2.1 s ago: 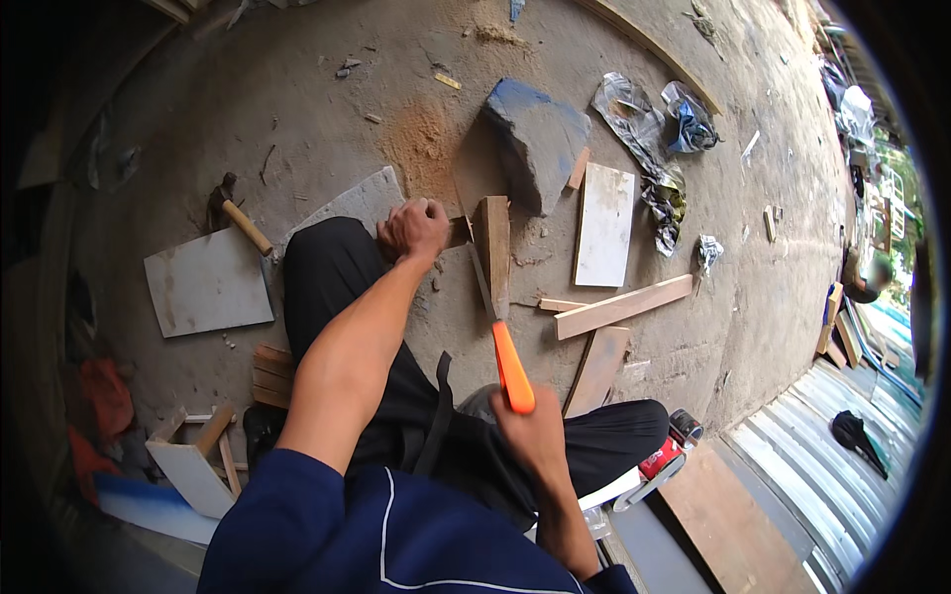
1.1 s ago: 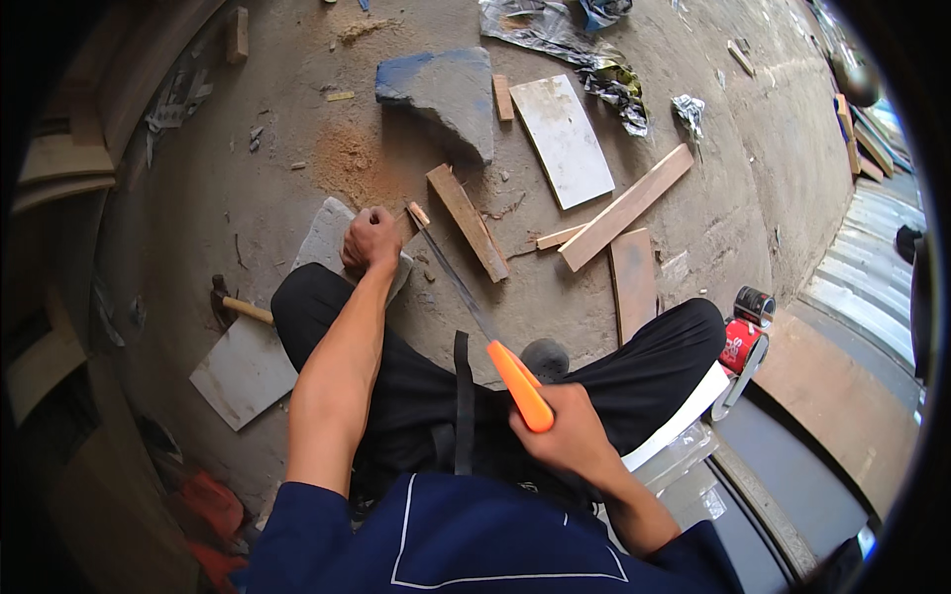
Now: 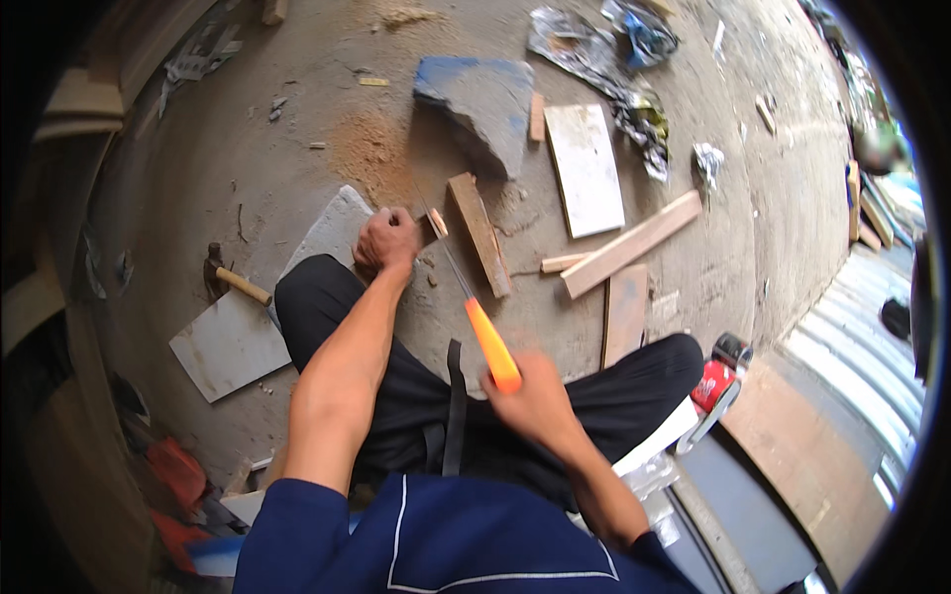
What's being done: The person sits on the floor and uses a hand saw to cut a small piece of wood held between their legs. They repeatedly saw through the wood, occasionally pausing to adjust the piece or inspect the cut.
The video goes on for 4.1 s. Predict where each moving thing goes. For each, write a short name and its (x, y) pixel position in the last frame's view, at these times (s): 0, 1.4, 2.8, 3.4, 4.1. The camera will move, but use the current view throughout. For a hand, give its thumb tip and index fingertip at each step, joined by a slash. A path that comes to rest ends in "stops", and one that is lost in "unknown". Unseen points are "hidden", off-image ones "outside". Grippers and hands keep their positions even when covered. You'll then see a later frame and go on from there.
hand saw with orange handle: (462, 285) (501, 339) (486, 326) (480, 327) (475, 315)
right hand: (481, 376)/(494, 373) (525, 426)/(534, 421) (514, 409)/(519, 406) (502, 409)/(516, 410) (485, 390)/(496, 389)

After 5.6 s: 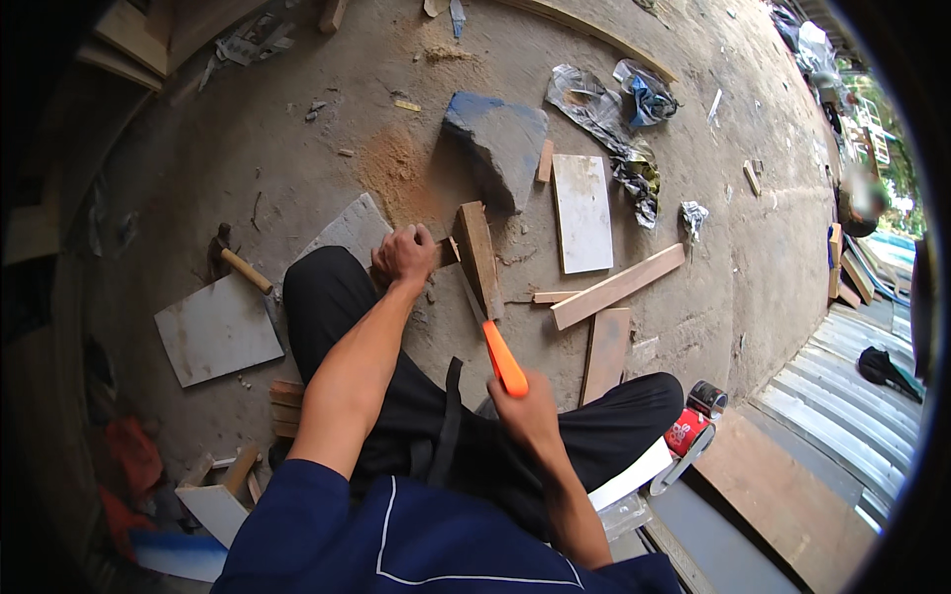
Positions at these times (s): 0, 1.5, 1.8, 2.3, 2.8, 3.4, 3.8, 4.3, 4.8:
hand saw with orange handle: (478, 307) (486, 367) (508, 369) (540, 376) (521, 269) (515, 279) (493, 283) (472, 289) (471, 294)
left hand: (418, 229)/(417, 239) (412, 227)/(408, 239) (410, 219)/(405, 230) (414, 222)/(410, 234) (459, 249)/(444, 227) (453, 259)/(428, 228) (441, 257)/(425, 225) (427, 239)/(414, 232) (431, 236)/(419, 238)
right hand: (489, 385)/(500, 392) (495, 443)/(503, 442) (523, 446)/(530, 438) (541, 469)/(551, 474) (519, 349)/(524, 355) (508, 351)/(515, 361) (497, 357)/(502, 364) (482, 362)/(487, 363) (481, 368)/(487, 371)

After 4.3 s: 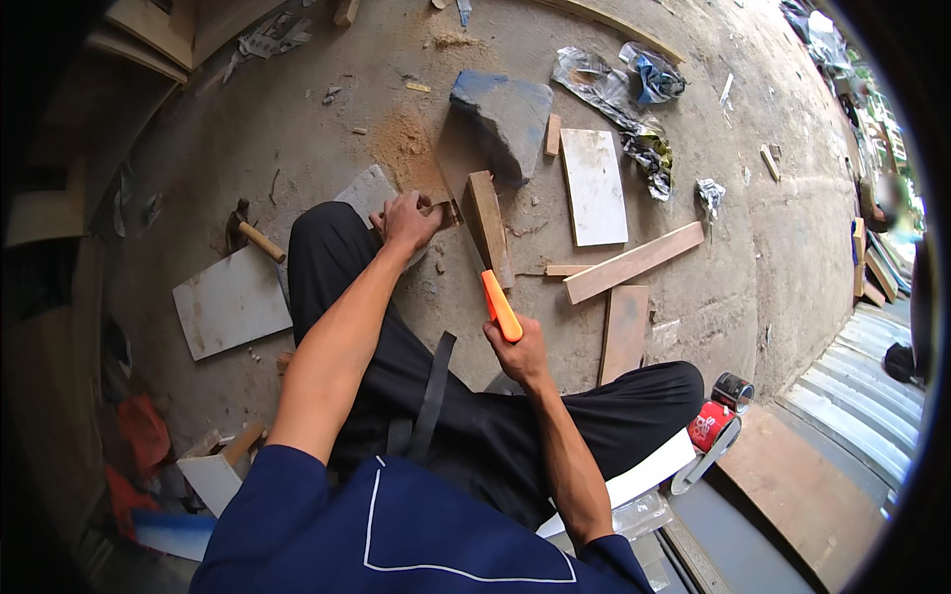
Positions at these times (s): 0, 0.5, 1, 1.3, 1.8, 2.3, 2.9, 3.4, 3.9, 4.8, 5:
hand saw with orange handle: (477, 249) (475, 252) (474, 255) (478, 279) (463, 251) (455, 245) (457, 244) (459, 248) (463, 255) (467, 252) (474, 255)
left hand: (437, 209)/(425, 204) (441, 206)/(430, 209) (429, 194)/(425, 205) (430, 194)/(427, 205) (426, 200)/(422, 205) (415, 199)/(413, 202) (417, 197)/(416, 201) (415, 189)/(413, 196) (419, 187)/(415, 196) (422, 182)/(414, 192) (423, 181)/(418, 194)
right hand: (486, 325)/(492, 328) (484, 328)/(491, 334) (487, 336)/(498, 345) (488, 356)/(495, 357) (477, 335)/(483, 331) (467, 333)/(475, 327) (465, 322)/(473, 315) (478, 338)/(483, 332) (481, 345)/(486, 338) (483, 334)/(487, 330) (486, 339)/(492, 336)

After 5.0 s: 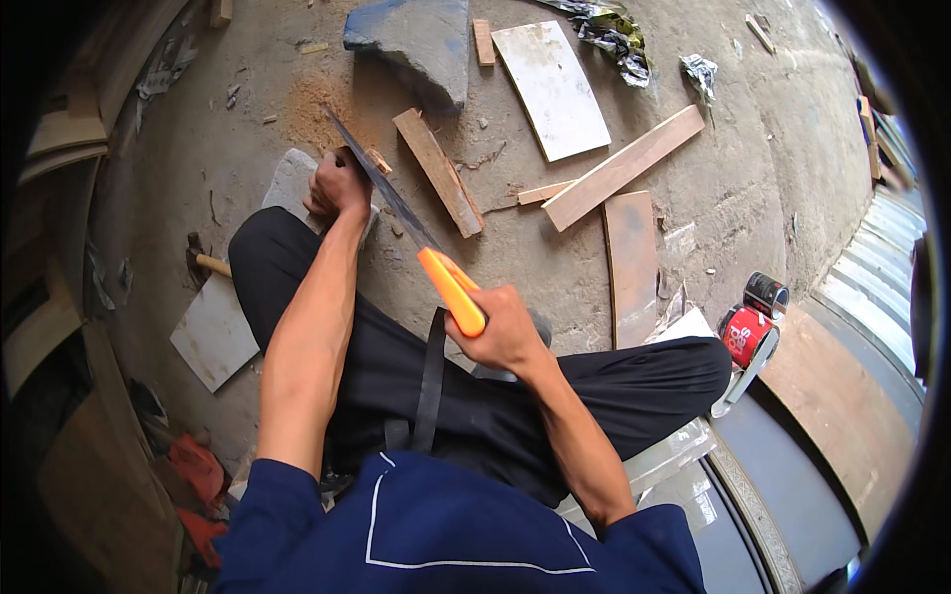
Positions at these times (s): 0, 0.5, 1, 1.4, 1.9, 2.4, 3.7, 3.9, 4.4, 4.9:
hand saw with orange handle: (409, 221) (487, 282) (425, 202) (384, 177) (390, 181) (384, 172) (406, 205) (416, 209) (408, 203) (429, 223)
small brown wood piece: (374, 163) (377, 163) (378, 165) (388, 164) (390, 167) (392, 164) (392, 167) stops
right hand: (449, 318)/(456, 310) (527, 378)/(534, 375) (460, 296)/(473, 297) (424, 256)/(436, 255) (429, 259)/(442, 259) (428, 255)/(441, 257) (432, 287)/(444, 290) (453, 293)/(465, 299) (445, 284)/(459, 285) (461, 309)/(473, 312)

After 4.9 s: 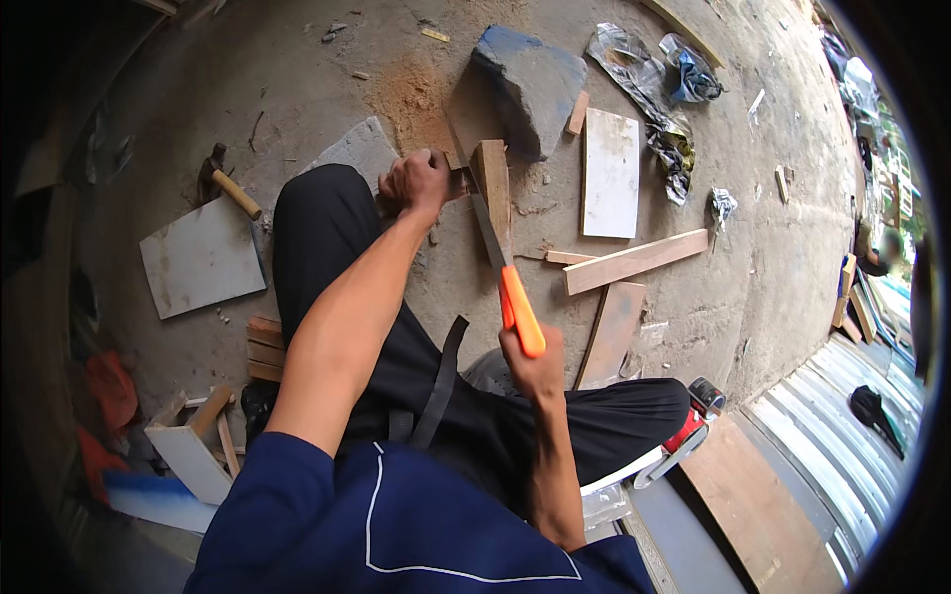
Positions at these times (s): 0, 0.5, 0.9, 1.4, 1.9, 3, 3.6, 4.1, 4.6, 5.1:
hand saw with orange handle: (495, 248) (479, 229) (480, 197) (486, 223) (487, 256) (471, 207) (477, 247) (467, 187) (486, 255) (491, 255)
right hand: (497, 332)/(502, 338) (483, 321)/(489, 328) (480, 295)/(487, 302) (490, 303)/(500, 310) (492, 339)/(494, 338) (458, 307)/(465, 286) (470, 332)/(475, 313) (457, 292)/(464, 267) (477, 347)/(483, 330) (497, 359)/(502, 350)

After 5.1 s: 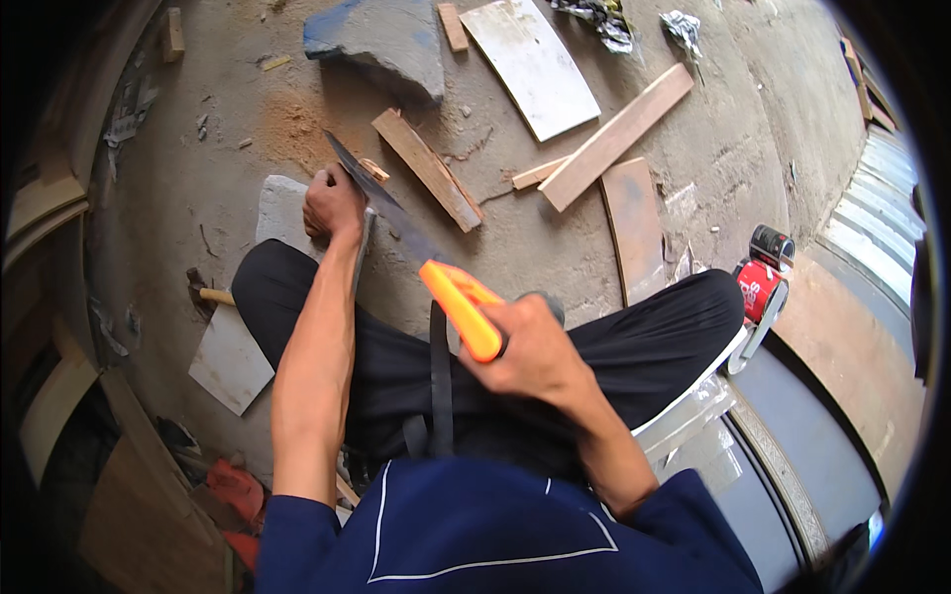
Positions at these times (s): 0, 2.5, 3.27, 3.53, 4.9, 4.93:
hand saw with orange handle: (416, 247) (402, 186) (416, 204) (400, 197) (391, 211) (392, 211)
small brown wood piece: (370, 174) (392, 167) (391, 162) (384, 155) (353, 175) (353, 175)
left hand: (333, 163)/(339, 179) (352, 161)/(359, 169) (344, 156)/(354, 163) (351, 157)/(361, 165) (356, 201)/(334, 180) (352, 203)/(330, 182)
right hand: (473, 346)/(476, 333) (457, 272)/(472, 278) (477, 286)/(495, 292) (461, 275)/(482, 280) (434, 282)/(449, 277) (431, 283)/(447, 278)

